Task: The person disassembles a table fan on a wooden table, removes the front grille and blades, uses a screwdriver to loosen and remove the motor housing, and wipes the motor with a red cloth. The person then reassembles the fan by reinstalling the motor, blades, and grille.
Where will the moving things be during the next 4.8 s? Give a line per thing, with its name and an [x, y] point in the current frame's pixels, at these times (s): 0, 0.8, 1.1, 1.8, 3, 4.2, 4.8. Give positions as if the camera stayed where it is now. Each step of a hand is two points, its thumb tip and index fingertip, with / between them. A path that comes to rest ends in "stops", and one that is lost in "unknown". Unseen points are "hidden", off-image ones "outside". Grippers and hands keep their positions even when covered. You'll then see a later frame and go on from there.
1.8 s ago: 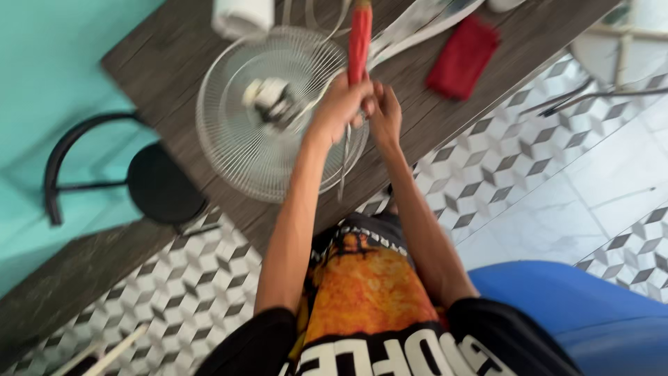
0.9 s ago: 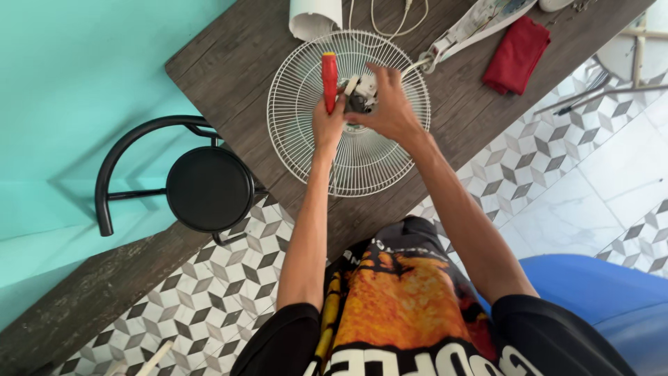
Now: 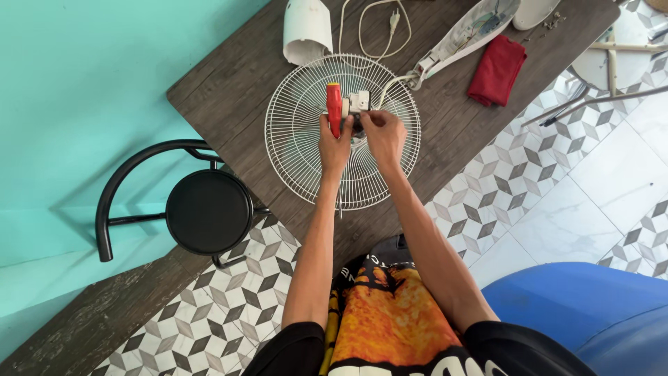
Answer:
red-handled screwdriver: [335, 121] [329, 120] [333, 114] [370, 104] [413, 146] [400, 162] [403, 118]
fan head with white wire grille, motor and teal blades: [344, 132] [344, 132] [344, 132] [344, 132] [344, 132] [344, 132] [361, 136]
small white gearbox with black part: [357, 106] [355, 108] [359, 105] [402, 98] [451, 137] stops
left hand: [353, 116]/[340, 118] [342, 122]/[337, 118] [343, 120]/[345, 113] [381, 110]/[381, 103] [422, 151]/[420, 140] [400, 176]/[395, 166] [358, 153]/[337, 130]
right hand: [364, 113]/[367, 112] [366, 115]/[368, 117] [368, 114]/[368, 115] [404, 98]/[401, 94] [430, 125]/[417, 136] [409, 163]/[385, 166] [364, 138]/[402, 123]

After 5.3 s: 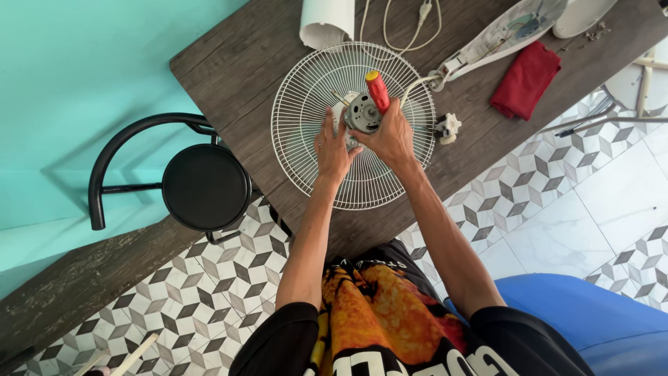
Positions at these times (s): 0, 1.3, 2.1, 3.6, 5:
red-handled screwdriver: [382, 101] [403, 117] [397, 115] [389, 104] [520, 146]
left hand: [364, 149]/[344, 110] [363, 116]/[351, 115] [361, 113]/[363, 118] [306, 156]/[288, 158] [369, 111]/[348, 115]
right hand: [350, 134]/[383, 105] [379, 122]/[398, 112] [372, 113]/[381, 119] [359, 137]/[391, 105] [507, 120]/[488, 150]

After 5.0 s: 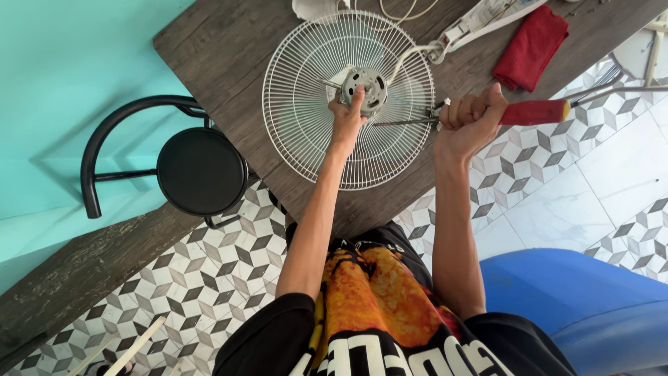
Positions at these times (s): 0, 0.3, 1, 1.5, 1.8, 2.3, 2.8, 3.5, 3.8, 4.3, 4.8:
red-handled screwdriver: [514, 114] [505, 117] [501, 111] [474, 110] [466, 84] [435, 98] [448, 95] [446, 93] [445, 90] [434, 77] [467, 116]
left hand: [361, 90]/[340, 96] [363, 91]/[345, 97] [365, 87]/[348, 92] [366, 88]/[346, 94] [366, 89]/[347, 92] [366, 86]/[346, 92] [368, 86]/[346, 91] [365, 89]/[349, 85] [364, 89]/[351, 84] [364, 83]/[348, 81] [365, 81]/[355, 80]
right hand: [499, 88]/[482, 121] [492, 91]/[474, 120] [487, 83]/[472, 115] [442, 95]/[442, 120] [432, 81]/[438, 103] [451, 114]/[470, 81] [470, 86]/[482, 69] [496, 58]/[483, 67] [478, 63]/[472, 69] [453, 54]/[453, 55] [454, 100]/[459, 108]

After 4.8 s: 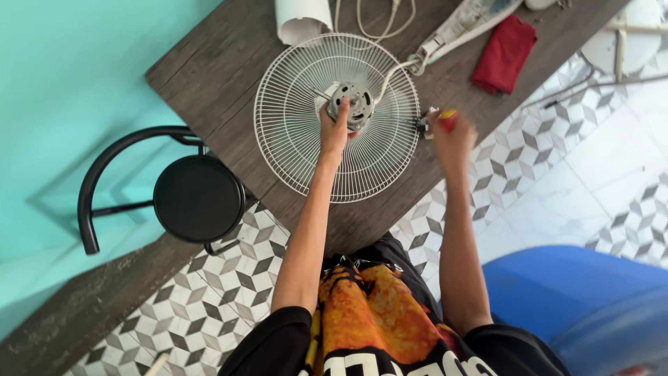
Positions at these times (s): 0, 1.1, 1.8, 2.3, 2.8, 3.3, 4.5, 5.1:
red-handled screwdriver: [448, 123] [369, 126] [370, 107] [387, 90] [394, 84] [402, 119] [381, 157] [407, 152]
fan head with white wire grille, motor and teal blades: [341, 113] [334, 117] [339, 117] [339, 111] [335, 109] [321, 87] [323, 98] [325, 115]
left hand: [346, 99]/[337, 98] [272, 165]/[271, 173] [280, 158]/[283, 156] [287, 151]/[287, 130] [283, 143]/[276, 117] [311, 94]/[299, 61] [372, 152]/[368, 119] [376, 159]/[367, 130]
right hand: [433, 110]/[439, 116] [332, 142]/[376, 93] [345, 119]/[370, 84] [360, 99]/[385, 67] [366, 90]/[388, 67] [379, 74]/[384, 66] [360, 120]/[363, 125] [379, 130]/[381, 119]

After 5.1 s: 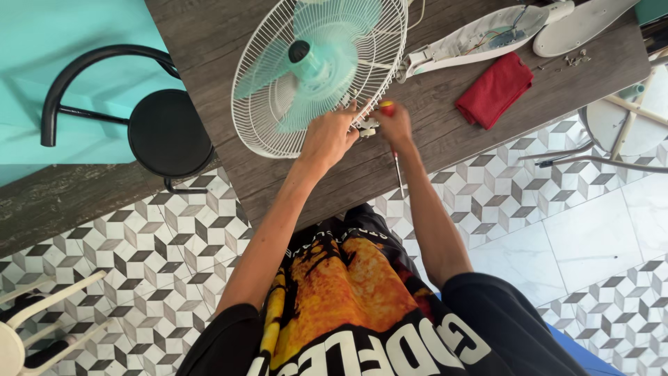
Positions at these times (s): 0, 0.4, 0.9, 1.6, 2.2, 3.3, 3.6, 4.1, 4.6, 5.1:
red-handled screwdriver: [392, 144] [435, 154] [385, 122] [395, 123] [381, 149] [315, 182] stops
fan head with white wire grille, motor and teal blades: [319, 71] [313, 69] [312, 74] [319, 77] [316, 81] [314, 93] [314, 101] [315, 111] stops
black round blade cap: [299, 51] [299, 51] [299, 51] [299, 51] [299, 51] [299, 51] [299, 51] [286, 127] [292, 136] [288, 132]
left hand: [357, 133]/[356, 101] [361, 127]/[371, 98] [357, 144]/[366, 108] [277, 105]/[276, 84] [299, 100]/[290, 60] [294, 101]/[279, 69] [299, 123]/[283, 85] [291, 119]/[277, 98] [287, 124]/[295, 119] [289, 119]/[296, 123]
right hand: [373, 115]/[379, 106] [430, 114]/[432, 101] [373, 105]/[378, 114] [397, 110]/[399, 120] [394, 132]/[394, 142] [346, 197]/[348, 199] [327, 196]/[330, 201] [302, 139]/[298, 142] [308, 138]/[299, 141] [296, 130]/[295, 149]

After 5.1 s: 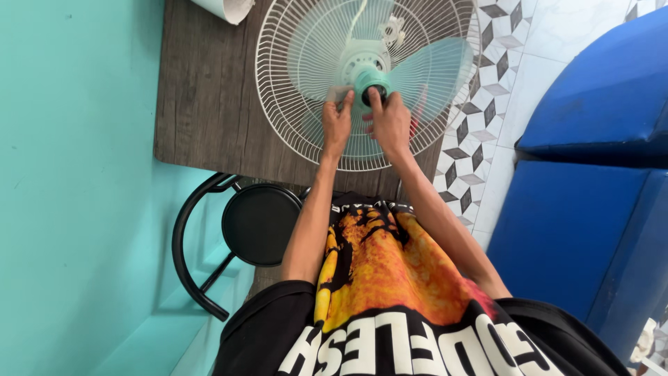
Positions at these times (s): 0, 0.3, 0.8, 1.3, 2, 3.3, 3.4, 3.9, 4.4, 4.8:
black round blade cap: [374, 96] [380, 100] [378, 104] [377, 103] [373, 99] [371, 96] [371, 96] [371, 93] [368, 100] [404, 98]
left hand: [352, 93]/[357, 92] [358, 97]/[359, 96] [355, 99]/[357, 99] [352, 104]/[355, 101] [350, 99]/[353, 96] [358, 93]/[346, 79] [358, 93]/[345, 79] [357, 90]/[345, 76] [355, 91]/[345, 80] [367, 87]/[319, 76]
right hand: [370, 93]/[380, 108] [364, 109]/[391, 113] [366, 107]/[386, 123] [366, 115]/[391, 120] [386, 93]/[370, 127] [373, 122]/[379, 121] [374, 126]/[380, 117] [377, 118]/[387, 96] [361, 109]/[374, 90] [388, 103]/[409, 89]

